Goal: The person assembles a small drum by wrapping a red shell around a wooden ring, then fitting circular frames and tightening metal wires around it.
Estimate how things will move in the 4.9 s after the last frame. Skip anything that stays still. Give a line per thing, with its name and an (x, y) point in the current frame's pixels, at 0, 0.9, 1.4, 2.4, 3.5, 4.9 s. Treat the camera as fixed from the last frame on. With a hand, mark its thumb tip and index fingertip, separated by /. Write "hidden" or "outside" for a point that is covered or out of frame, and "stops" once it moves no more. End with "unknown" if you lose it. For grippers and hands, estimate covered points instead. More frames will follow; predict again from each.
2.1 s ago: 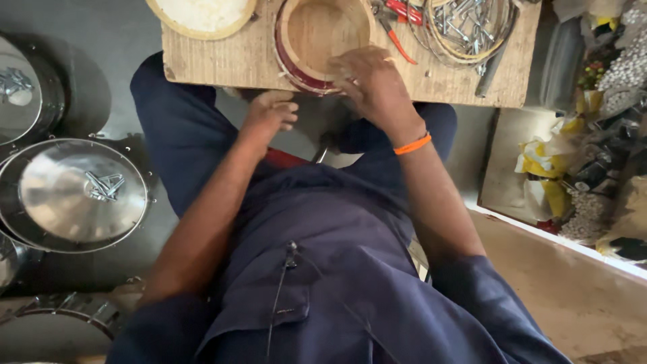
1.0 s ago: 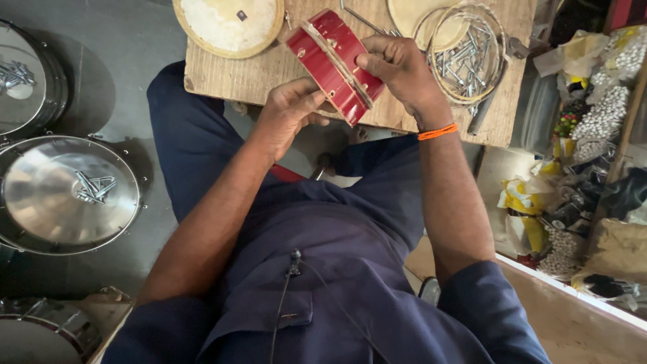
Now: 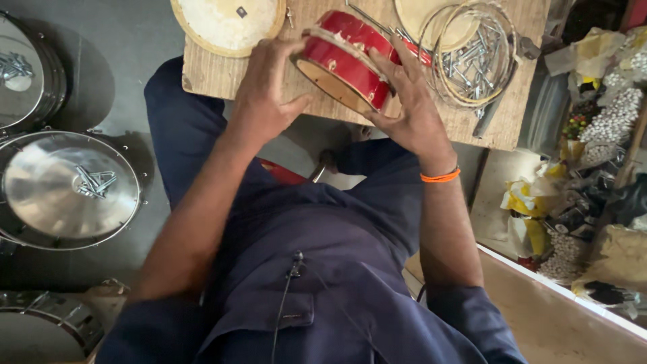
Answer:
red wooden drum shell: (347, 63) (324, 85) (318, 80) (316, 120) (321, 168) (323, 152)
thin pale wrapped hoop: (350, 57) (327, 81) (324, 74) (322, 122) (343, 154) (329, 151)
left hand: (312, 97)/(301, 46) (288, 95)/(272, 56) (286, 83)/(274, 50) (266, 82)/(282, 92) (273, 165)/(284, 154) (277, 116)/(297, 117)
right hand: (361, 113)/(379, 54) (366, 109)/(380, 77) (366, 114)/(377, 83) (373, 134)/(381, 108) (389, 177)/(375, 136) (377, 120)/(355, 117)

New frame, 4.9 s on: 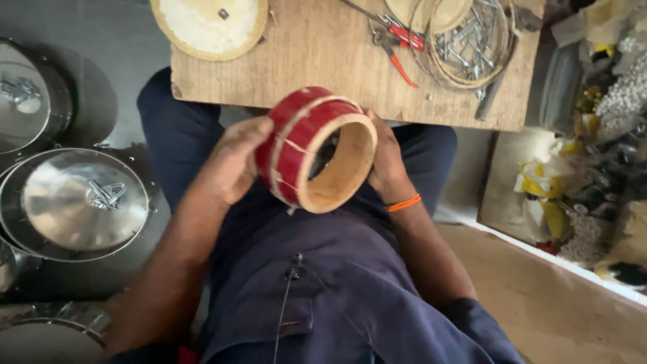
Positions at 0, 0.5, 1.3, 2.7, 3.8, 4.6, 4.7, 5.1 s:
red wooden drum shell: (316, 150) (306, 151) (254, 123) (331, 147) (293, 124) (306, 138) (315, 159) (323, 168)
thin pale wrapped hoop: (314, 151) (307, 152) (392, 124) (482, 40) stops
thin grey metal hoop: hidden (301, 151) (244, 124) (331, 140) (302, 120) (311, 127) (318, 151) (324, 162)
left hand: (264, 117)/(286, 116) (298, 144)/(312, 134) (237, 116)/(245, 91) (270, 145)/(283, 122) (233, 105)/(264, 116) (219, 115)/(259, 100) (261, 137)/(275, 111) (298, 164)/(285, 151)
right hand: (371, 111)/(348, 110) (340, 135)/(337, 95) (443, 92)/(441, 91) (398, 147)/(376, 111) (388, 158)/(363, 120) (375, 169)/(370, 103) (381, 173)/(371, 115) (395, 175)/(370, 128)

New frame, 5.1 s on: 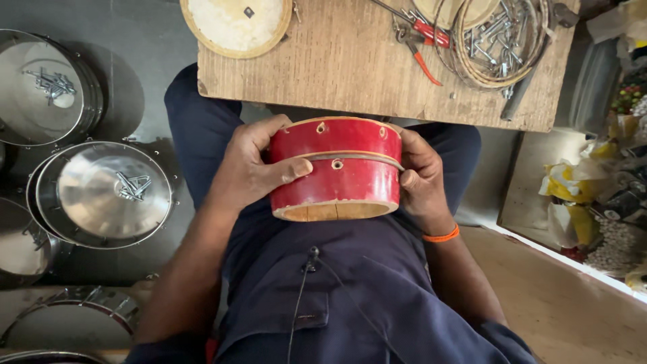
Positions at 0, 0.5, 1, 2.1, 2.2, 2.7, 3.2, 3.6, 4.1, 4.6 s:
red wooden drum shell: (336, 169) (326, 165) (307, 115) (319, 154) (317, 155) (319, 136) (326, 146) (339, 161) stops
thin grey metal hoop: (337, 163) (326, 153) (313, 102) (320, 150) (319, 151) (321, 126) (328, 134) (338, 152) stops
left hand: (310, 165)/(299, 151) (279, 126)/(294, 117) (238, 118)/(272, 104) (243, 138)/(271, 106) (241, 140)/(271, 108) (230, 126)/(274, 106) (259, 122)/(277, 104) (303, 162)/(320, 129) (306, 172)/(322, 134) (303, 168)/(311, 138)
right hand: (409, 177)/(384, 128) (380, 140)/(367, 113) (375, 147)/(374, 98) (390, 174)/(388, 121) (382, 169)/(378, 123) (439, 120)/(388, 83) (396, 154)/(378, 111) (415, 147)/(384, 115) (401, 135)/(371, 112) (403, 131)/(377, 118)

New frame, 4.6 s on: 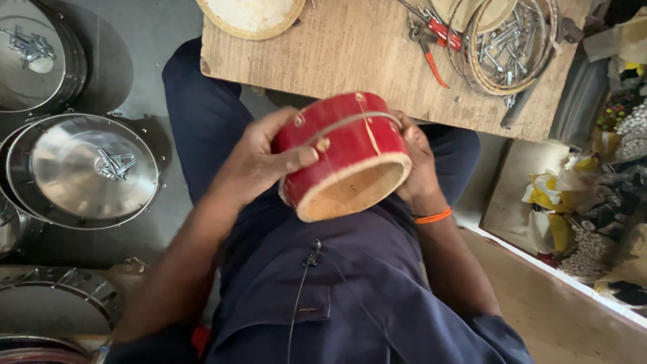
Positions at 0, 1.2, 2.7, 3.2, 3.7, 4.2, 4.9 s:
red wooden drum shell: (342, 157) (344, 142) (328, 146) (323, 131) (322, 109) (323, 106) (342, 103)
thin grey metal hoop: (340, 145) (344, 131) (332, 139) (330, 134) (326, 115) (328, 113) (340, 107)
left hand: (311, 159)/(318, 129) (281, 123)/(294, 109) (269, 98)/(283, 126) (271, 112)/(293, 124) (258, 107)/(275, 103) (254, 106)/(276, 105) (305, 121)/(313, 103)
right hand: (412, 130)/(385, 116) (407, 136)/(381, 129) (407, 138)/(380, 111) (381, 169)/(392, 107) (379, 142)/(390, 97) (377, 137)/(392, 90) (397, 122)/(383, 98)

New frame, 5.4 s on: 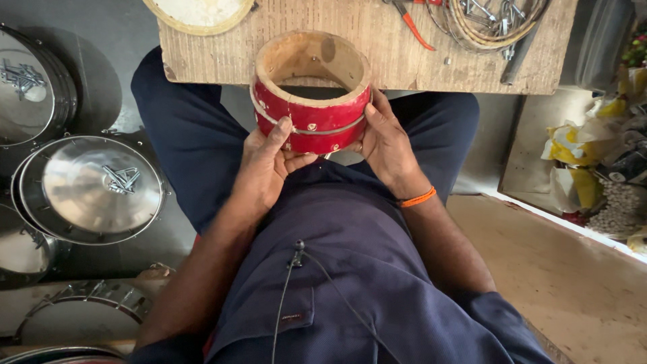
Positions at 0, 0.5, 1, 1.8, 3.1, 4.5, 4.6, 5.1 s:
red wooden drum shell: (311, 93) (315, 90) (307, 88) (332, 71) (326, 61) (310, 59) (312, 57) (335, 55)
thin grey metal hoop: (309, 99) (313, 97) (305, 95) (333, 73) (329, 71) (311, 67) (313, 65) (336, 61)
left hand: (281, 120)/(294, 109) (283, 119)/(295, 106) (256, 113)/(281, 108) (311, 96)/(322, 92) (272, 78)/(269, 69) (263, 65)/(254, 62) (260, 61)/(253, 62) (284, 50)/(280, 51)
right hand: (372, 103)/(359, 81) (371, 108)/(362, 80) (374, 96)/(354, 81) (388, 96)/(352, 98) (373, 98)/(381, 74) (351, 76)/(354, 61) (353, 76)/(358, 61) (373, 70)/(379, 61)

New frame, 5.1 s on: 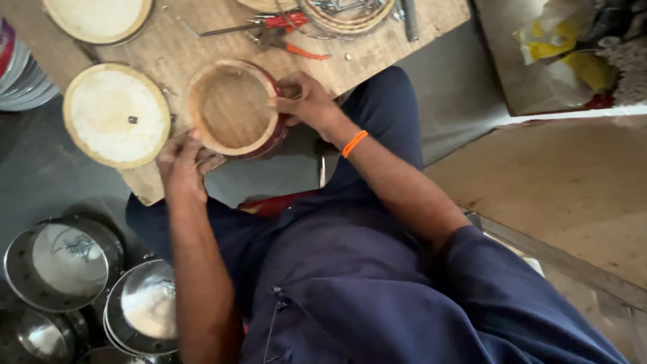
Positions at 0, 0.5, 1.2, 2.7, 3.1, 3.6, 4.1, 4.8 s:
left hand: (195, 133)/(197, 133) (180, 135)/(194, 133) (203, 143)/(214, 156) (195, 146)/(197, 143) (201, 154)/(198, 149) (202, 152)/(208, 149) (214, 154)/(216, 153) (209, 159)/(187, 137)
right hand: (270, 103)/(278, 89) (288, 89)/(285, 91) (275, 106)/(275, 92) (284, 103)/(280, 95) (286, 108)/(279, 93) (285, 107)/(281, 91) (290, 130)/(281, 102) (289, 108)/(280, 94)

